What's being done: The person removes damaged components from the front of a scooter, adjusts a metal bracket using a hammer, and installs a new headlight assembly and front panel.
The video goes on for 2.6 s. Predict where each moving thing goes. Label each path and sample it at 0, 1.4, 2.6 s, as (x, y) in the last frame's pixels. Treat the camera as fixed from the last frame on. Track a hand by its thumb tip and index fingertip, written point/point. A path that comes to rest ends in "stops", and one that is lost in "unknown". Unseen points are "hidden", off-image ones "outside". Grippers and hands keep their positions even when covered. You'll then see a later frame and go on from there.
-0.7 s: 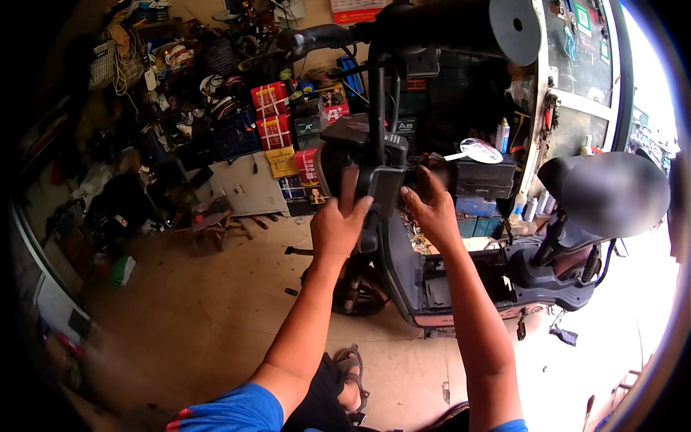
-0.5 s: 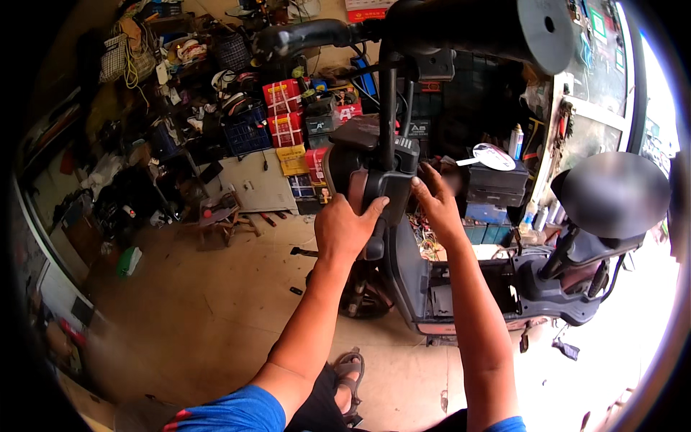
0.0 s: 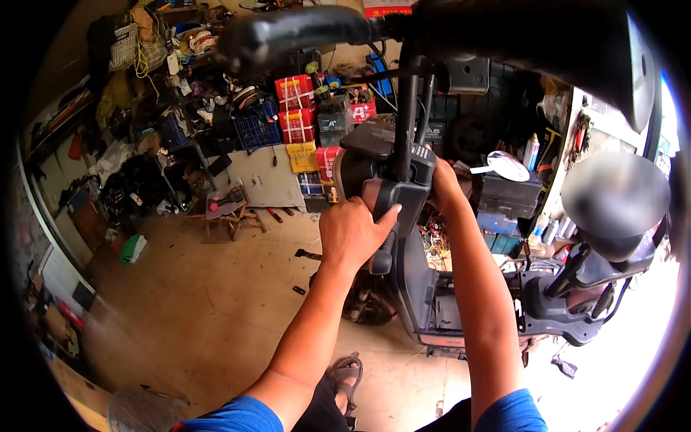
left hand: (393, 211)/(357, 215) (324, 179)/(319, 172) unknown
right hand: (429, 148)/(409, 156) outside unknown

